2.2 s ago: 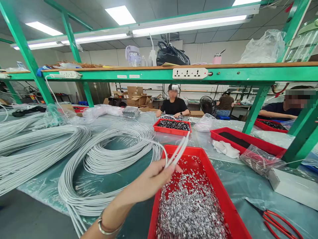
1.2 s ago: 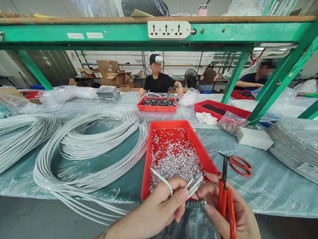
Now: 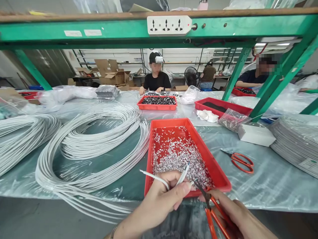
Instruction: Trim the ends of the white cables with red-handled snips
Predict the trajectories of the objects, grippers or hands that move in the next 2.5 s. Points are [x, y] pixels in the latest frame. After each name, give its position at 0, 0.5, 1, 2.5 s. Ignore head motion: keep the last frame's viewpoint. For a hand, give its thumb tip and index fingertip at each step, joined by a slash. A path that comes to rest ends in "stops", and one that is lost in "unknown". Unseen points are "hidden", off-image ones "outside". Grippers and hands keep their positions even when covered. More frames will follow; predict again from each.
bunch of white cables: [180, 181] [180, 179] [168, 178] [180, 186]
red-handled snips: hidden hidden [207, 203] [224, 197]
left hand: [191, 181]/[188, 194] [186, 180]/[190, 195] [175, 184]/[180, 196] [191, 187]/[186, 199]

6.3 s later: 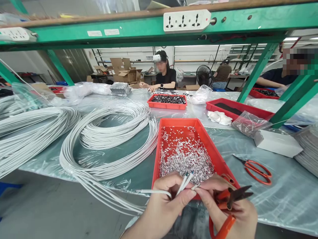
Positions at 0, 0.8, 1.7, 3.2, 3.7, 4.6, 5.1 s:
red-handled snips: [228, 203] [230, 201] [220, 203] hidden hidden [214, 210] [226, 207]
left hand: [195, 188]/[193, 194] [195, 186]/[192, 194] [193, 186]/[197, 196] [195, 189]/[196, 201] [194, 188]/[194, 201] [190, 185]/[190, 193] [193, 190]/[191, 203]
right hand: [200, 189]/[202, 194] [202, 187]/[203, 186] [204, 190]/[205, 192] unknown

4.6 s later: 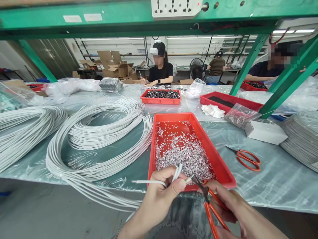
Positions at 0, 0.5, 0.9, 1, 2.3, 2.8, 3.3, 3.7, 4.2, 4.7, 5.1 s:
bunch of white cables: [175, 178] [178, 183] [181, 185] [181, 187] [180, 183] [179, 182] [177, 180] [175, 178] [175, 177] [172, 176] [187, 190]
red-handled snips: [209, 200] [220, 198] [227, 201] [228, 201] [232, 189] [225, 188] [228, 194] [217, 197] [213, 195] [214, 198] [242, 192]
left hand: [185, 179]/[185, 187] [188, 184]/[186, 196] [191, 186]/[184, 201] [190, 187]/[183, 202] [193, 186]/[191, 197] [191, 190]/[188, 201] [188, 188]/[187, 198] [184, 183]/[181, 192] [184, 180]/[181, 189] [184, 174]/[181, 178] [191, 190]/[198, 204]
right hand: [212, 222]/[203, 185] [194, 185]/[197, 189] [197, 186]/[201, 191] [200, 186]/[204, 191] [199, 189]/[203, 183] [193, 194]/[198, 194] [194, 192]/[200, 193] [191, 185]/[188, 187] [194, 186]/[193, 189] [196, 186]/[196, 190] [228, 185]/[233, 195]

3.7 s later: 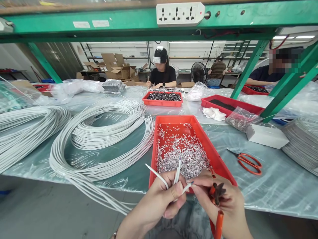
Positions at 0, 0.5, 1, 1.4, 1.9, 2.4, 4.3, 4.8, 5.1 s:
bunch of white cables: [176, 179] [176, 177] [174, 177] [189, 191] [186, 199] [196, 197] [172, 193] [172, 194] [167, 193]
red-handled snips: [218, 198] [214, 196] [215, 199] [243, 194] [218, 170] [223, 185] hidden hidden hidden
left hand: [186, 183]/[183, 192] [185, 181]/[182, 190] [186, 175]/[183, 179] [192, 191]/[199, 205] [195, 198]/[188, 211] [203, 197]/[204, 207] [187, 186]/[182, 193] [191, 191]/[181, 196] [182, 189]/[175, 193]
right hand: [192, 185]/[190, 187] [195, 187]/[195, 190] [197, 187]/[197, 190] [229, 187]/[234, 197] [206, 169]/[203, 168] [203, 187]/[206, 199] unknown

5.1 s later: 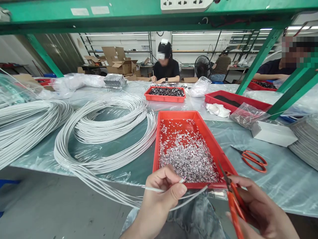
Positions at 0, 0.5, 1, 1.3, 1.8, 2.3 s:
bunch of white cables: [171, 189] [186, 196] [186, 191] [186, 192] [189, 195] [191, 192]
red-handled snips: hidden [223, 184] [233, 208] [233, 208] [235, 213] [228, 189]
left hand: [186, 185]/[179, 189] [207, 198]/[197, 202] [203, 188]/[194, 195] [203, 189]/[195, 196] [207, 192]/[197, 199] [205, 190]/[198, 197]

